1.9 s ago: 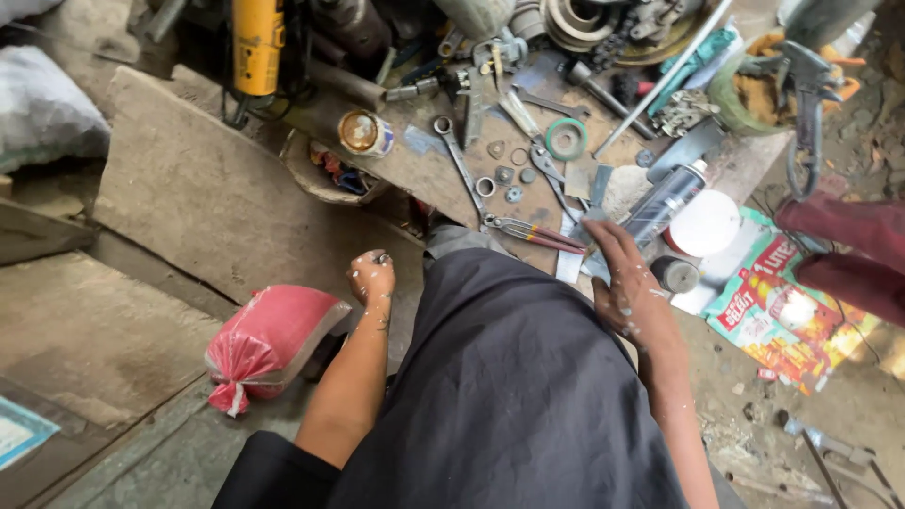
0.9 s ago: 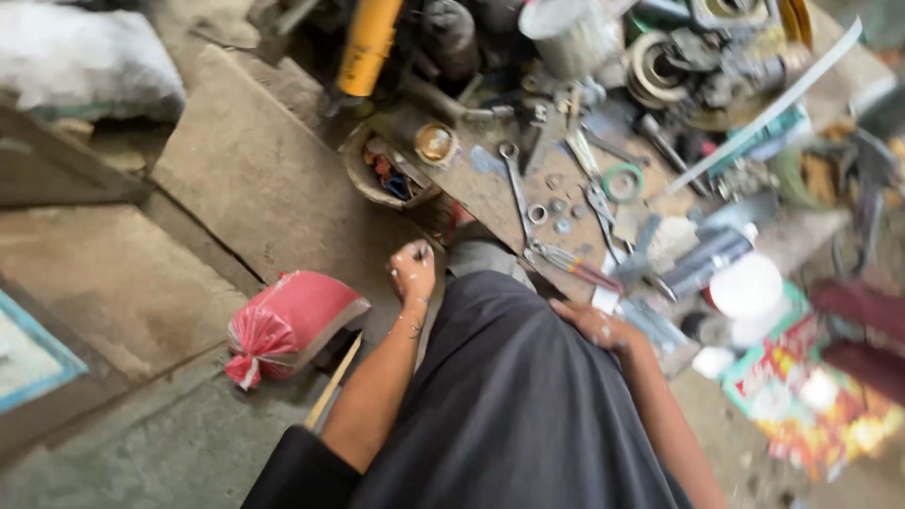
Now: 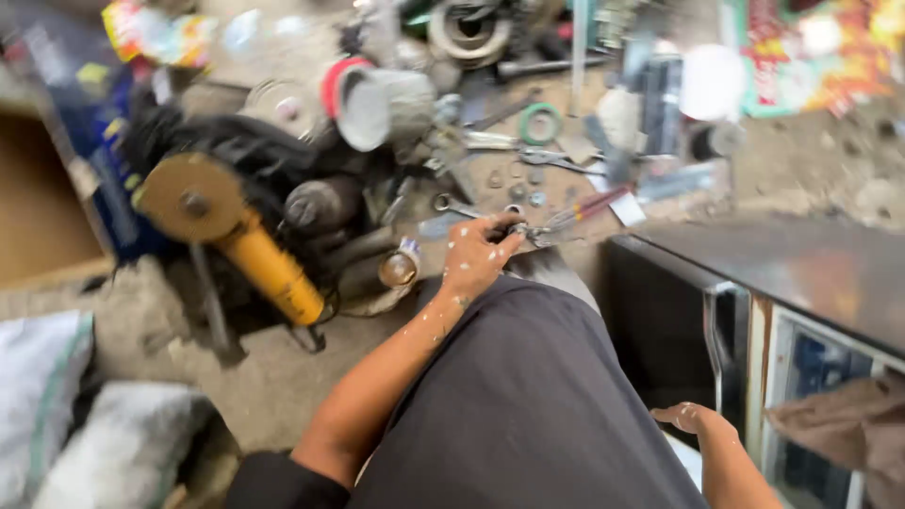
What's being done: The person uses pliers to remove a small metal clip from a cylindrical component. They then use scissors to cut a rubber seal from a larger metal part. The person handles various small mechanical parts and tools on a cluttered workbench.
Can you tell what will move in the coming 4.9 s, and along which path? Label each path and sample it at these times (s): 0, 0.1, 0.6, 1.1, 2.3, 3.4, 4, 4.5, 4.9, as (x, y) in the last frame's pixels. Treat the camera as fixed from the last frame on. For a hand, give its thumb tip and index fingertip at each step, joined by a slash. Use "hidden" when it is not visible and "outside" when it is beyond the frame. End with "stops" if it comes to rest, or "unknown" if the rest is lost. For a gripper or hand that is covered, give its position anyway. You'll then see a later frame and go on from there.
small round metal part with black rubber seal: (512, 229) (521, 232) (529, 224) (608, 228) (762, 330) (805, 434) (608, 417) (607, 291) (738, 172)
black-handled scissors: hidden hidden hidden hidden hidden (851, 495) (619, 384) (608, 260) (816, 153)
refrigerator door with white lining: (686, 460) (659, 460) outside outside outside outside outside outside hidden
left hand: (516, 239)/(520, 220) (522, 243)/(529, 224) (526, 235)/(529, 216) (607, 240)/(613, 220) (749, 332)/(778, 331) (786, 430)/(821, 445) (603, 439)/(624, 409) (622, 300)/(620, 265) (749, 186)/(730, 150)
right hand: (653, 413)/(669, 421) (626, 421)/(641, 436) (541, 435)/(553, 427) (560, 427)/(552, 429) outside (826, 501)/outside (603, 420)/(628, 408) (647, 279)/(645, 269) (758, 186)/(775, 156)

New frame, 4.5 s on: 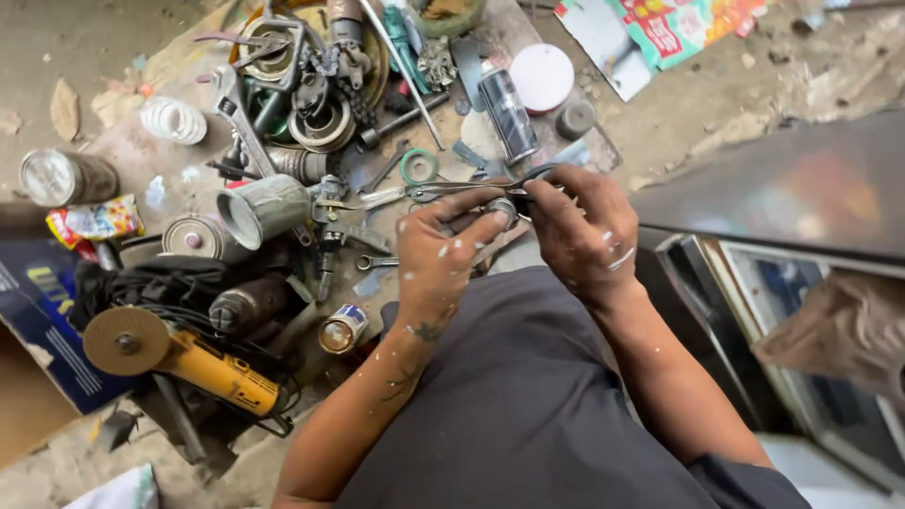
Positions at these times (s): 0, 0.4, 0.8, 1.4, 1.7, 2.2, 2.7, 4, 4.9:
small round metal part with black rubber seal: (501, 212) (558, 68) (591, 42) (594, 23) outside (601, 2) (600, 10) (576, 55) (569, 9)
black-handled scissors: (488, 187) (631, 26) outside outside outside (626, 19) (631, 24) (640, 44) outside
left hand: (513, 212)/(502, 186) (569, 73)/(544, 56) (611, 40)/(572, 19) (611, 13)/(578, 18) outside outside (614, 7)/(587, 9) (587, 60)/(564, 52) (567, 10)/(553, 2)
right hand: (532, 187)/(522, 178) (600, 74)/(604, 46) (607, 44)/(616, 2) (612, 11)/outside (644, 23)/(616, 4) (633, 61)/(615, 15) (634, 58)/(634, 29) (645, 68)/(631, 40) (604, 16)/outside

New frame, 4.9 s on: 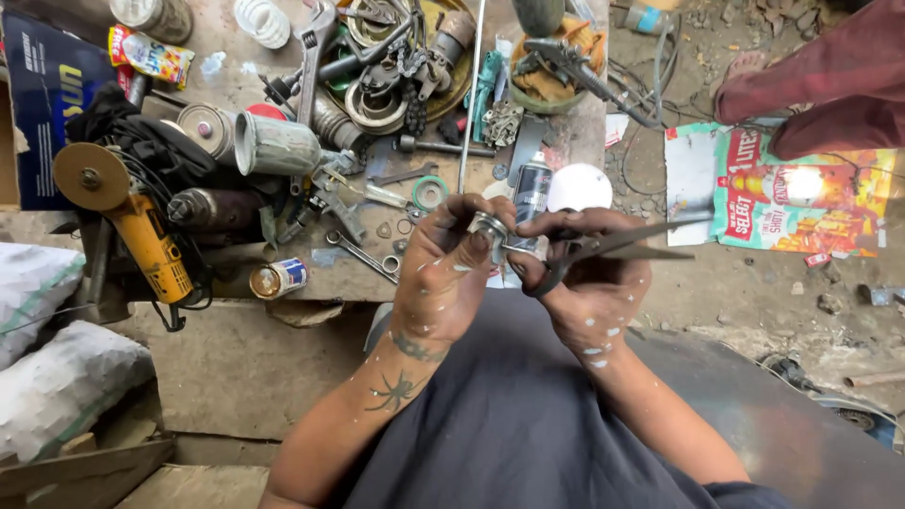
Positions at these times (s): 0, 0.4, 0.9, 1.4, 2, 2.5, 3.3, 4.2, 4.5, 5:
small round metal part with black rubber seal: (489, 230) (492, 210) (493, 183) (497, 202) (503, 209) (530, 220) (502, 241) (448, 302) (431, 313) (422, 317)
black-handled scissors: (594, 246) (578, 253) (584, 193) (566, 178) (562, 240) (554, 237) (534, 257) (507, 307) (517, 307) (477, 316)
left hand: (487, 230)/(489, 208) (486, 214)/(484, 193) (495, 191)/(481, 171) (506, 213)/(491, 177) (505, 211)/(507, 190) (532, 224)/(528, 195) (507, 251)/(499, 221) (438, 315)/(443, 298) (430, 329)/(412, 227) (421, 336)/(388, 210)
right hand: (512, 260)/(577, 222) (496, 241)/(572, 214) (496, 202)/(561, 182) (499, 217)/(551, 177) (521, 272)/(535, 200) (520, 285)/(543, 227) (522, 289)/(532, 249) (517, 349)/(496, 289) (513, 360)/(503, 280) (483, 360)/(464, 289)

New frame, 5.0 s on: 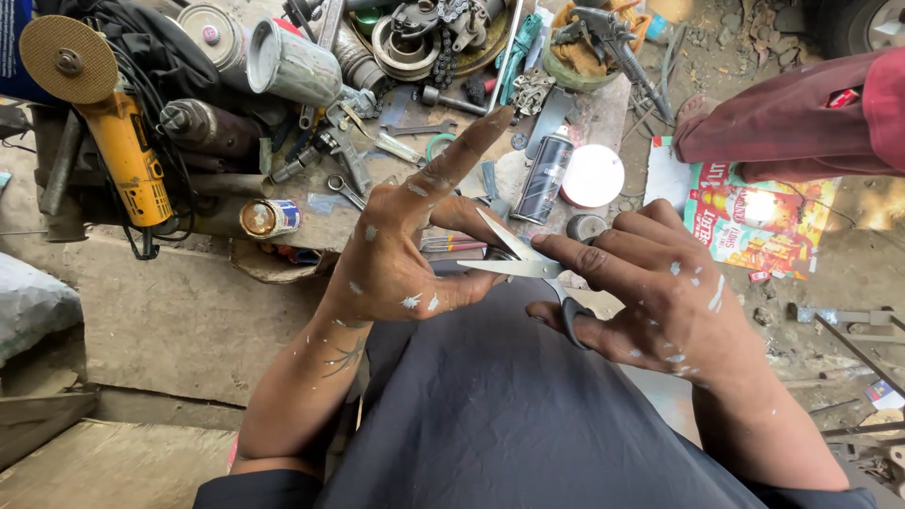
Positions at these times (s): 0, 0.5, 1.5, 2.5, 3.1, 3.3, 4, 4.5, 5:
small round metal part with black rubber seal: (498, 259) (511, 210) (561, 212) (559, 192) (559, 194) (553, 197) (554, 220) (534, 212) (543, 173)
black-handled scissors: (544, 269) (698, 183) (641, 179) (580, 218) (576, 224) (575, 227) (583, 237) (585, 243) (648, 190)
left hand: (480, 283)/(493, 131) (506, 229)/(514, 153) (563, 232)/(570, 189) (557, 200)/(556, 174) (558, 202)/(555, 176) (559, 203)/(552, 175) (547, 234)/(550, 176) (523, 237)/(542, 115) (541, 181)/(541, 143)
right hand: (540, 316)/(538, 237) (599, 248)/(631, 178) (563, 232)/(601, 186) (546, 250)/(592, 208) (546, 260)/(575, 233) (550, 261)/(573, 239) (560, 271)/(594, 243) (578, 288)/(596, 248) (557, 213)/(598, 175)

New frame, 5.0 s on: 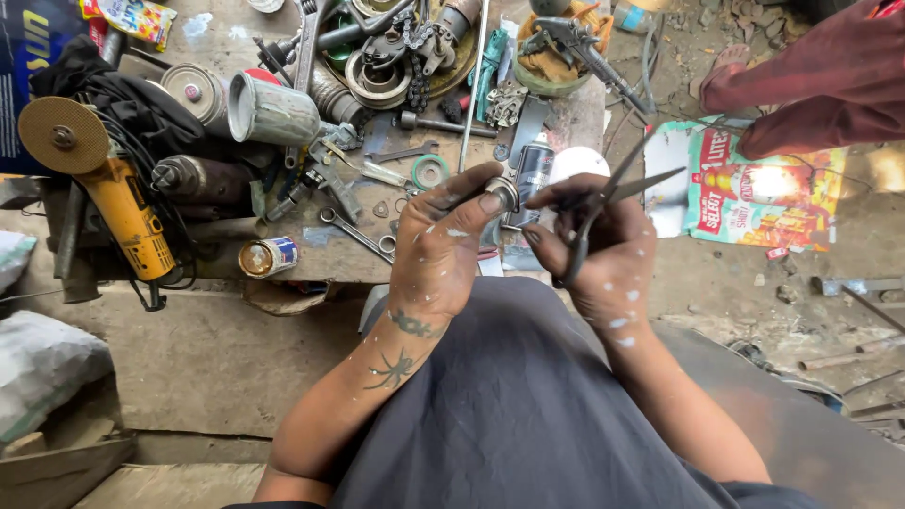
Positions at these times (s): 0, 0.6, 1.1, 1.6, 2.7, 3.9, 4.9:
small round metal part with black rubber seal: (501, 195) (541, 182) (505, 179) (528, 178) (720, 175) (716, 193) (684, 205)
black-handled scissors: (605, 198) (616, 159) (519, 151) (557, 141) (733, 207) (720, 232) (692, 230)
left hand: (498, 203)/(495, 166) (548, 193)/(530, 152) (509, 193)/(502, 166) (525, 191)/(523, 163) (723, 176)/(710, 154) (720, 201)/(708, 172) (670, 213)/(683, 150)
right hand: (519, 231)/(556, 189) (545, 193)/(575, 164) (541, 194)/(548, 139) (571, 193)/(572, 151) (702, 227)/(720, 200) (692, 249)/(720, 235) (666, 258)/(707, 223)

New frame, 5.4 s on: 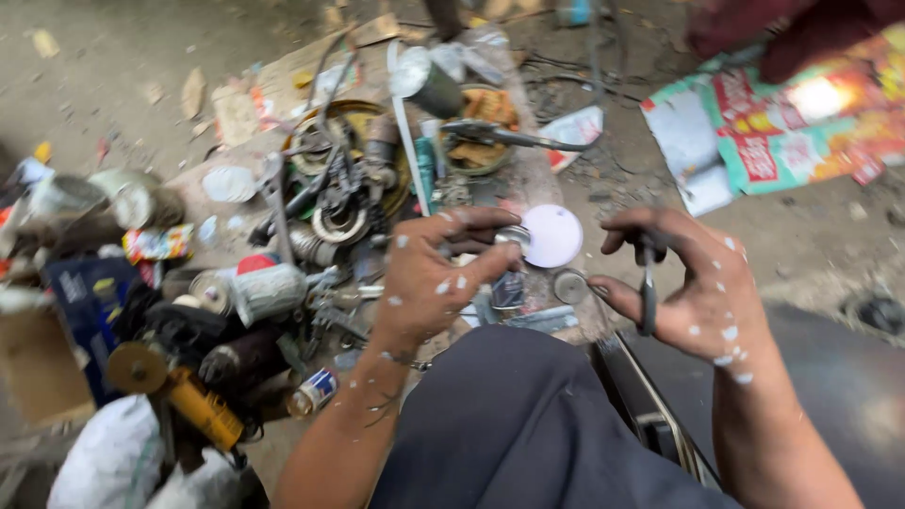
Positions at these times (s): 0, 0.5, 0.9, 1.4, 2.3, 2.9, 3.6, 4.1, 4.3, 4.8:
small round metal part with black rubber seal: (512, 238) (477, 258) (482, 263) (491, 268) (497, 245) (464, 249) (380, 385) (437, 397) (472, 386) (506, 354)
black-handled scissors: (648, 262) (552, 244) (564, 257) (590, 236) (573, 225) (509, 261) (442, 424) (489, 434) (531, 426) (613, 363)
left hand: (512, 258)/(512, 225) (472, 279)/(472, 244) (481, 274)/(480, 244) (491, 282)/(484, 251) (497, 265)/(487, 231) (443, 261)/(450, 231) (360, 384)/(397, 331) (417, 400)/(448, 362) (450, 390)/(482, 352) (473, 353)/(514, 323)
right hand: (597, 291)/(610, 229) (508, 284)/(515, 242) (498, 289)/(519, 246) (520, 281)/(542, 235) (530, 269)/(531, 226) (483, 265)/(468, 276) (379, 422)/(404, 380) (428, 428)/(459, 399) (464, 416)/(499, 387) (543, 381)/(577, 325)

